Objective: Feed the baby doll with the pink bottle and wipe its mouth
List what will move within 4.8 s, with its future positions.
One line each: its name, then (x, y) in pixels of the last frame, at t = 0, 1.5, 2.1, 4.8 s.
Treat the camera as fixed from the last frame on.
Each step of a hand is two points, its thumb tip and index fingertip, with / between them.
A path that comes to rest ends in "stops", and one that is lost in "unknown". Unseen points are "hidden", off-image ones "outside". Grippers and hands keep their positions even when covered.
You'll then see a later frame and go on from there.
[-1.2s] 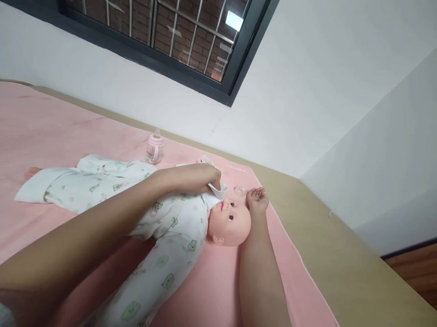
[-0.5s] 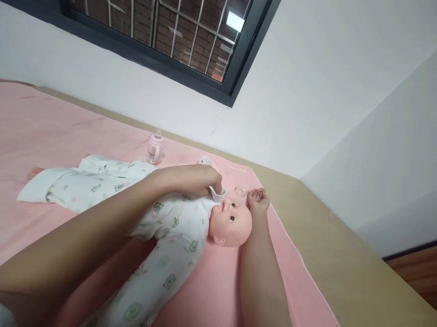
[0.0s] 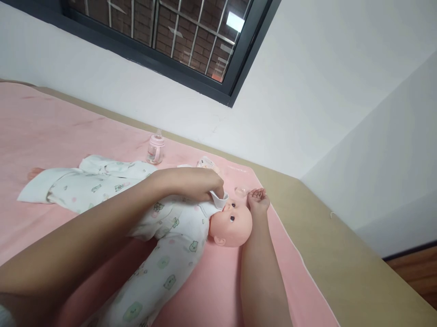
white wiping cloth: (220, 200) (211, 170) (197, 154) (208, 163)
left hand: (202, 196)/(204, 201) (203, 173)/(207, 180) (186, 145)/(200, 148) (159, 153)/(161, 143)
right hand: (262, 191)/(264, 192) (287, 156)/(285, 154) (205, 154)/(210, 161) (238, 194)/(246, 184)

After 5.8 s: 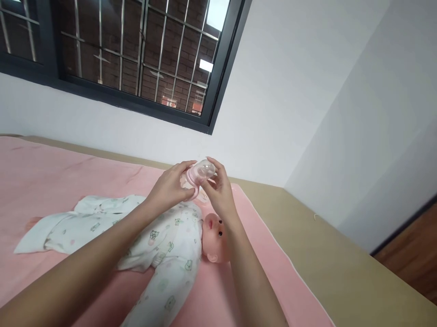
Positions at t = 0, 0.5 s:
clear bottle cap: (207, 168) (216, 169)
right hand: (198, 179)/(206, 159) (202, 181)/(219, 159)

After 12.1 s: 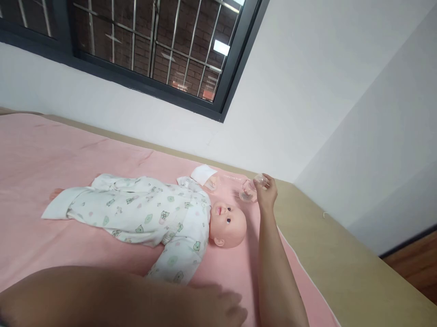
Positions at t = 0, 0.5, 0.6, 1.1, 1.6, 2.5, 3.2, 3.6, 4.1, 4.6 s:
pink baby bottle: (250, 190) (238, 172) (229, 170) (209, 177) (208, 176) (199, 170) (173, 151) (165, 159) (163, 166) (162, 175)
clear bottle cap: (260, 182) (259, 157) (250, 156) (226, 163) (227, 164) (264, 160) (242, 202) stops
left hand: outside (217, 180)/(224, 169) (215, 177)/(219, 156) (208, 188)/(213, 177) (205, 187)/(216, 174) (198, 180)/(200, 166) (181, 159)/(172, 146) (168, 164)/(162, 155) unknown
right hand: (256, 180)/(262, 175) (253, 160)/(263, 148) (243, 160)/(255, 148) (217, 168)/(228, 156) (221, 168)/(231, 157) (264, 159)/(274, 153) (245, 195)/(252, 192) (249, 192)/(252, 192) unknown

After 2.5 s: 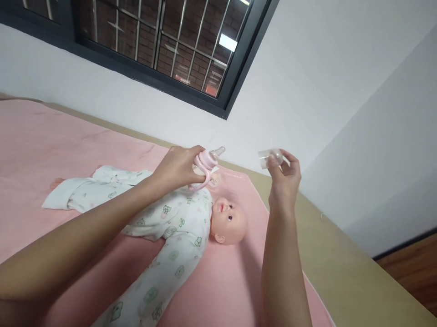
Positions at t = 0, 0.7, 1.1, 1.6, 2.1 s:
pink baby bottle: (203, 165) (177, 145) (166, 153) (165, 160) (164, 169)
clear bottle cap: (270, 159) (242, 200) stops
left hand: (202, 176)/(204, 162) (185, 153)/(176, 141) (170, 159)/(164, 149) unknown
right hand: (269, 158)/(279, 152) (245, 193)/(253, 190) (250, 191)/(252, 190) unknown

